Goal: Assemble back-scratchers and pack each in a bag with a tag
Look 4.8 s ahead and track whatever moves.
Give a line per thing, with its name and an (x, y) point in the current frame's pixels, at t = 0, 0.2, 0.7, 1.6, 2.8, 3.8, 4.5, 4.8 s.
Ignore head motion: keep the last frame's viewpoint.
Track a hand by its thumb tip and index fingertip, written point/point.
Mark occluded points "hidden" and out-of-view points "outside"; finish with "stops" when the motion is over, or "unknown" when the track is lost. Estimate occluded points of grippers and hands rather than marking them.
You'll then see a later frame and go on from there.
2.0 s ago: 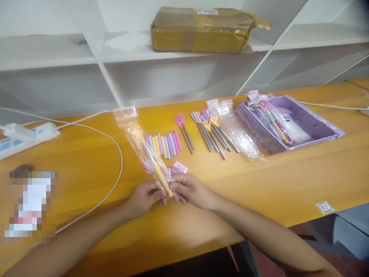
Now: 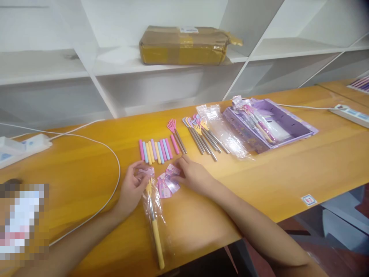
yellow back-scratcher in clear bag: (153, 215) (156, 220) (161, 227) (163, 230) (166, 228) (166, 225) stops
small pink paper tag: (173, 171) (172, 171) (169, 175) (163, 186) (165, 164) (164, 167) (164, 170) (163, 174)
left hand: (150, 174)/(144, 163) (154, 179)/(145, 162) (162, 191)/(151, 173) (167, 204)/(166, 184) (153, 185)/(161, 170) (142, 178)/(159, 167) (140, 178)/(159, 169) (138, 177)/(161, 168)
right hand: (172, 178)/(177, 169) (174, 177)/(178, 169) (170, 178)/(179, 176) (170, 187)/(168, 186) (170, 165)/(173, 165) (171, 166)/(171, 166) (172, 168)/(170, 168) (170, 169)/(168, 171)

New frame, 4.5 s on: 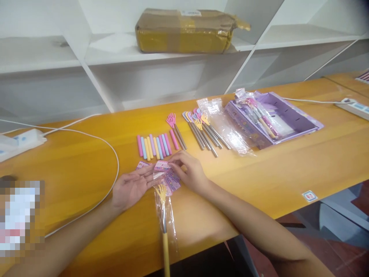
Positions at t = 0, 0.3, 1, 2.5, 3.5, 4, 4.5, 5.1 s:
yellow back-scratcher in clear bag: (164, 222) (164, 222) (165, 221) (162, 228) (162, 223) (276, 104) (259, 116) (256, 119)
small pink paper tag: (162, 166) (161, 170) (160, 175) (156, 179) (156, 176) (315, 62) (265, 84) (235, 97)
left hand: (137, 175)/(157, 165) (135, 173)/(159, 164) (137, 174)/(159, 160) (158, 179)/(165, 182) (157, 186)/(164, 193) (150, 190)/(168, 192) (148, 190)/(164, 200) (141, 185)/(141, 189)
right hand: (170, 164)/(168, 164) (169, 165)/(167, 167) (171, 170)/(160, 167) (157, 185)/(159, 173) (158, 234)/(161, 220) (246, 119)/(249, 122) (258, 94)/(262, 94) (200, 138)/(199, 134)

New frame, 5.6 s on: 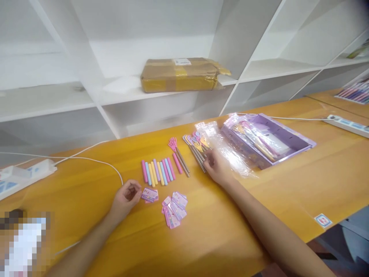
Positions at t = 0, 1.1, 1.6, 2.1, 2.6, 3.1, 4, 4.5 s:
pink handle grip: (145, 172) (144, 172) (140, 173) (136, 177) (135, 178) (156, 197) (159, 196) (162, 197)
telescopic metal rod with pink claw: (180, 156) (180, 156) (183, 158) (187, 157) (188, 157) (205, 172) (199, 189) (200, 187)
left hand: (143, 192)/(139, 191) (145, 195)/(148, 179) (137, 188)/(140, 182) (134, 187)/(136, 175) (132, 191)/(134, 191) (144, 202)/(147, 204) (148, 202)/(154, 198) (150, 203)/(156, 197)
right hand: (207, 161)/(205, 156) (184, 168)/(184, 165) (186, 166)/(188, 167) (192, 165)/(192, 161) (196, 165)/(199, 166) (192, 178)/(190, 180) (192, 183)/(191, 189) (192, 182)/(192, 188)

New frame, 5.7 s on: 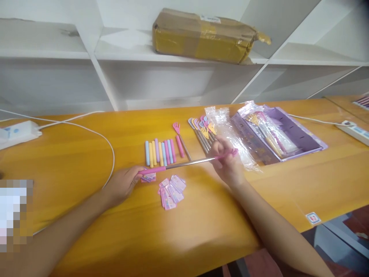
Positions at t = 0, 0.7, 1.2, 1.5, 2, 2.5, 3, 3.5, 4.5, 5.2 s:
pink handle grip: (152, 170) (143, 163) (144, 167) (145, 169) (146, 171) (148, 173) (148, 173) (147, 176) (136, 148) (135, 140)
telescopic metal rod with pink claw: (201, 160) (190, 158) (188, 164) (186, 167) (185, 169) (183, 171) (180, 171) (178, 177) (200, 136) (170, 138)
left hand: (141, 174)/(145, 174) (137, 165)/(136, 170) (136, 168)/(139, 169) (137, 170)/(141, 171) (138, 173)/(145, 171) (142, 175)/(150, 174) (143, 174)/(153, 172) (144, 176)/(154, 174) (127, 162)/(102, 173) (140, 149)/(140, 144)
right hand: (227, 153)/(215, 140) (213, 154)/(213, 151) (210, 163)/(216, 161) (207, 168)/(212, 166) (203, 172)/(208, 168) (196, 173)/(202, 169) (195, 174)/(197, 171) (191, 181)/(193, 177) (254, 107)/(223, 117) (186, 132)/(177, 130)

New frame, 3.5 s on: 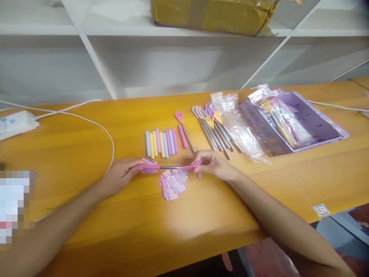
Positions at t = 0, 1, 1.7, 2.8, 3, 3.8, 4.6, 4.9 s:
pink handle grip: (147, 167) (128, 136) (130, 129) (14, 86) (45, 89) (64, 96) (83, 100) (82, 97)
telescopic metal rod with pink claw: (179, 168) (207, 118) (169, 125) (176, 82) (178, 85) (175, 98) (183, 100) (173, 98)
left hand: (143, 167)/(154, 165) (114, 153)/(90, 165) (135, 138)/(136, 133) (20, 81)/(40, 89) (54, 90)/(61, 96) (71, 97)/(66, 101) (90, 101)/(98, 104) (86, 98)/(90, 98)
right hand: (193, 172)/(195, 168) (293, 69)/(238, 93) (189, 119)/(178, 116) (289, 61)/(288, 67) (273, 74)/(275, 77) (245, 97)/(243, 101) (243, 95)/(243, 102) (233, 89)/(232, 100)

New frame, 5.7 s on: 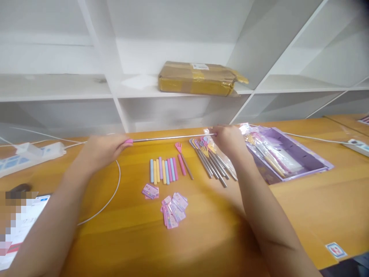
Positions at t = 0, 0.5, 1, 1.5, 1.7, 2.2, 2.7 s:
pink handle grip: (125, 143) (123, 145) (144, 154) (159, 163) (159, 163) (159, 165) (145, 155)
telescopic metal rod with pink claw: (176, 137) (174, 141) (175, 150) (177, 161) (175, 162) (174, 163) (167, 152)
left hand: (127, 142)/(128, 145) (127, 148)/(128, 149) (148, 156)/(149, 155) (162, 165)/(159, 166) (161, 166)/(158, 167) (161, 166)/(157, 167) (149, 157)/(141, 161)
right hand: (214, 131)/(215, 138) (219, 138)/(214, 143) (205, 145)/(197, 149) (191, 156)/(184, 159) (189, 160)/(181, 162) (185, 158)/(180, 163) (177, 153)/(178, 151)

